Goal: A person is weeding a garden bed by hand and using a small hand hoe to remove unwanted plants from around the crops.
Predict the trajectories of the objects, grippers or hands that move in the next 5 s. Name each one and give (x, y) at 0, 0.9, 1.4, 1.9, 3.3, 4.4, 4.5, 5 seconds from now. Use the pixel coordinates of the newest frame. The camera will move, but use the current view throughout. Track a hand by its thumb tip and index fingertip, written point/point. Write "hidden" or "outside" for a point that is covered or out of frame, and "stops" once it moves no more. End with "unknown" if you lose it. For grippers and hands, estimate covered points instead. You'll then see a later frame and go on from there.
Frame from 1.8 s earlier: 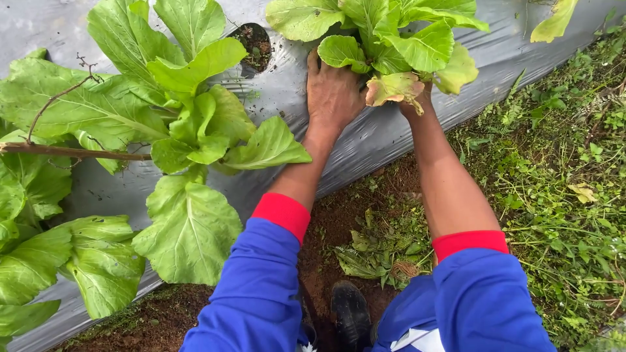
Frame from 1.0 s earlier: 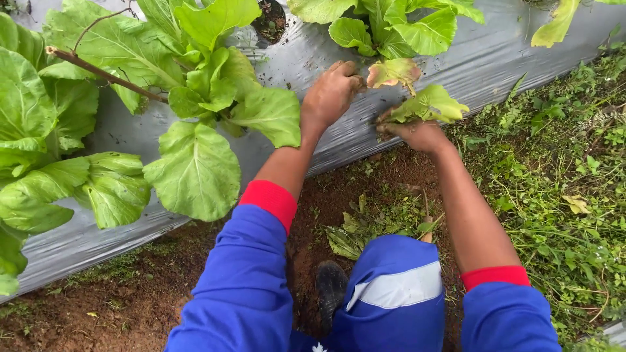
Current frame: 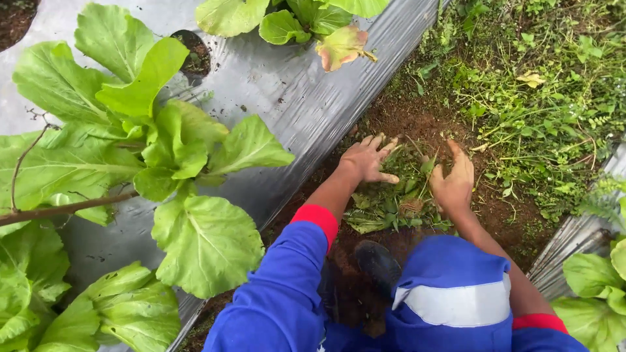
small hand hoe with wooden handle: hidden (450, 144) (435, 191) (473, 180) (449, 228) (443, 187) (439, 192) (558, 211)
bundle of pulled weeds: (396, 196) (415, 199) (409, 201) (417, 205) (438, 189) (423, 155) (426, 159) (507, 133)
left hand: (399, 178)/(390, 147) (396, 229)/(408, 184) (385, 196)/(415, 182) (392, 218)/(411, 188) (429, 212)/(418, 214) (421, 183)/(406, 185) (421, 185)/(408, 186) (479, 198)/(462, 204)
right hand: (436, 171)/(444, 145) (441, 166)/(445, 168) (426, 208)/(430, 209) (460, 198)/(460, 201) (430, 231)/(427, 234) (430, 202)/(429, 200) (427, 207)/(423, 207) (531, 251)/(527, 243)

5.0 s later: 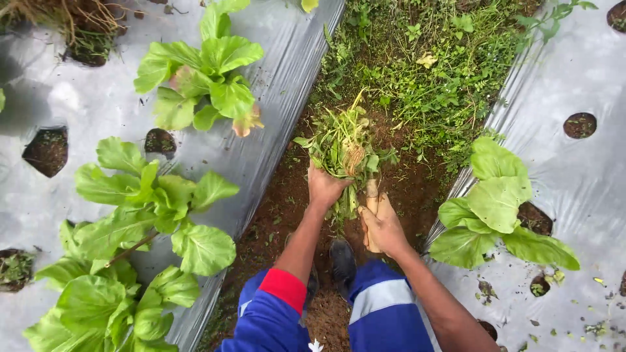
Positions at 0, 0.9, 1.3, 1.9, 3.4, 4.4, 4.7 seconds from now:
small hand hoe with wooden handle: (372, 188) outside outside outside outside outside outside
bundle of pulled weeds: (343, 150) outside outside outside outside outside hidden
left hand: (353, 182)/(341, 188) outside outside outside outside outside outside
right hand: (363, 211)/(366, 206) outside outside outside outside outside outside

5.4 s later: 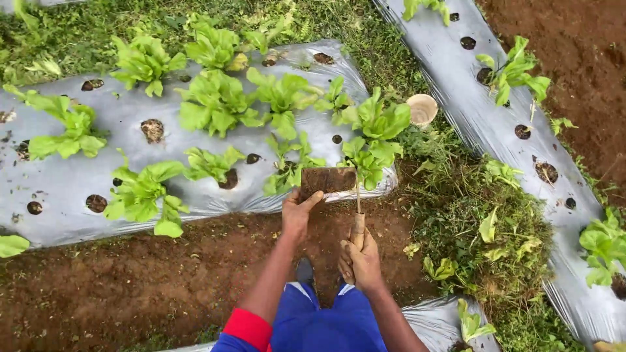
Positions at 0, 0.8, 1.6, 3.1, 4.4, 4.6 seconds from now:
small hand hoe with wooden handle: (353, 203) (230, 236) (140, 308) outside outside outside
left hand: (321, 197)/(311, 193) (169, 311)/(173, 272) outside outside outside outside
right hand: (343, 243)/(347, 238) (232, 264)/(230, 251) (144, 334)/(140, 325) outside outside outside

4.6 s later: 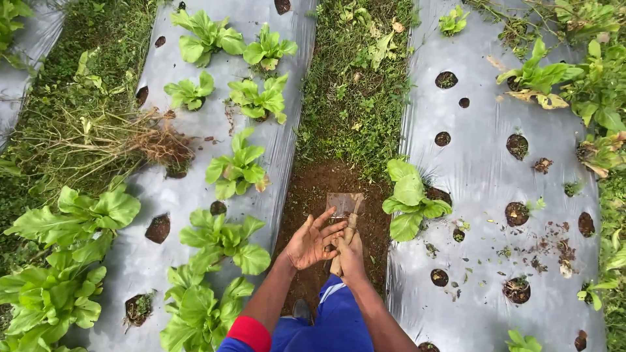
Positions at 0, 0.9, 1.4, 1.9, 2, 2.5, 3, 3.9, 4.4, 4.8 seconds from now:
small hand hoe with wooden handle: (351, 219) (376, 140) (371, 150) (380, 151) (381, 152) (349, 183) (357, 194) stops
left hand: (309, 213)/(334, 207) (347, 125)/(366, 128) (354, 130)/(368, 136) (366, 132)/(377, 141) (370, 136)/(378, 146) (373, 147)/(373, 143) (384, 165)/(387, 161) (381, 167)/(384, 164) (378, 168)/(381, 166) (381, 157)/(380, 157)
right hand: (340, 234)/(343, 228) (371, 132)/(372, 130) (363, 141)/(366, 139) (367, 150)/(372, 148) (367, 155)/(372, 152) (348, 188)/(349, 188) (388, 180)/(390, 179) (423, 177)/(422, 177) (392, 172)/(402, 172) (389, 170)/(392, 168)

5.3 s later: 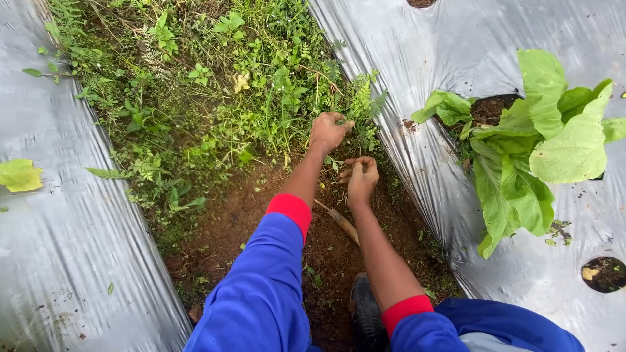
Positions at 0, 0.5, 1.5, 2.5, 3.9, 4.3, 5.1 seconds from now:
left hand: (355, 128)/(346, 127) (343, 138)/(335, 138) (337, 134)/(334, 132) (343, 145)/(333, 135) (341, 145)/(333, 136) (342, 146)/(335, 136) (337, 144)/(330, 134)
right hand: (358, 160)/(354, 162) (377, 143)/(367, 146) (375, 151)/(364, 160) (362, 163)/(354, 170) (366, 169)/(374, 168) (354, 171)/(359, 175) (365, 175)/(370, 172)

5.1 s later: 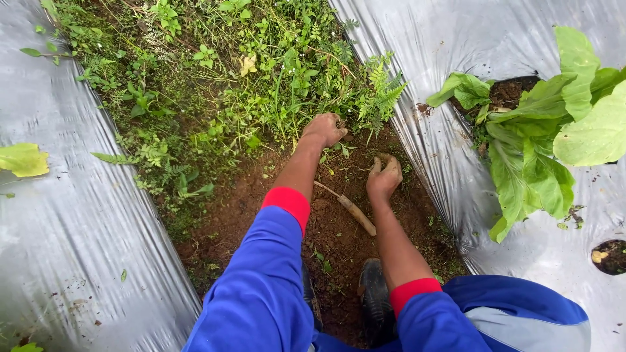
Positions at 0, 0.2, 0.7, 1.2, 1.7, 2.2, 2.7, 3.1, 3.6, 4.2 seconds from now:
right hand: (373, 161)/(378, 159) (363, 157)/(375, 147) (357, 155)/(369, 144) (347, 165)/(356, 154) (369, 162)/(379, 156) (347, 169)/(350, 165) (367, 148)/(368, 145) (352, 162)/(356, 160) (356, 174)/(364, 173) (375, 149)/(377, 148)

